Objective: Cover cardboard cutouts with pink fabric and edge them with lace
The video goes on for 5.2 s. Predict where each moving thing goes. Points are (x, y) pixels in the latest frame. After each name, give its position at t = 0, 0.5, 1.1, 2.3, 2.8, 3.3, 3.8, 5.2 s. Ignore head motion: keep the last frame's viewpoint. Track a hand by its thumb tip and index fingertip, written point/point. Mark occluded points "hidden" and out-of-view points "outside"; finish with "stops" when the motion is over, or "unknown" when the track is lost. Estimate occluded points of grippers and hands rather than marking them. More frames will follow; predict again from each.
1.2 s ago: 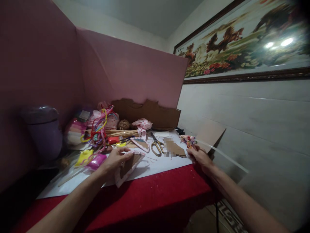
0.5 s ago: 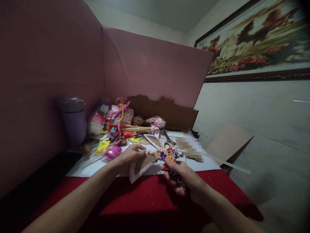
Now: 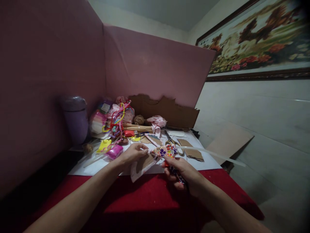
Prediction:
floral-patterned hot glue gun: (169, 152) (169, 151) (168, 151) (176, 147) (194, 150) (195, 152) (197, 155) (197, 155)
cardboard triangle covered with pink fabric: (143, 164) (144, 164) (144, 163) (143, 162) (143, 160) (143, 159) (141, 152) (139, 157)
left hand: (152, 151)/(149, 152) (153, 151)/(150, 152) (153, 151)/(149, 153) (150, 151)/(148, 154) (150, 149)/(149, 151) (149, 147)/(150, 148) (144, 142)/(144, 142) (147, 142)/(142, 146)
right hand: (163, 155)/(163, 166) (163, 154)/(163, 165) (163, 153)/(164, 165) (175, 147)/(170, 157) (194, 152)/(194, 149) (176, 142)/(176, 153) (148, 140)/(147, 143) (147, 142)/(145, 145)

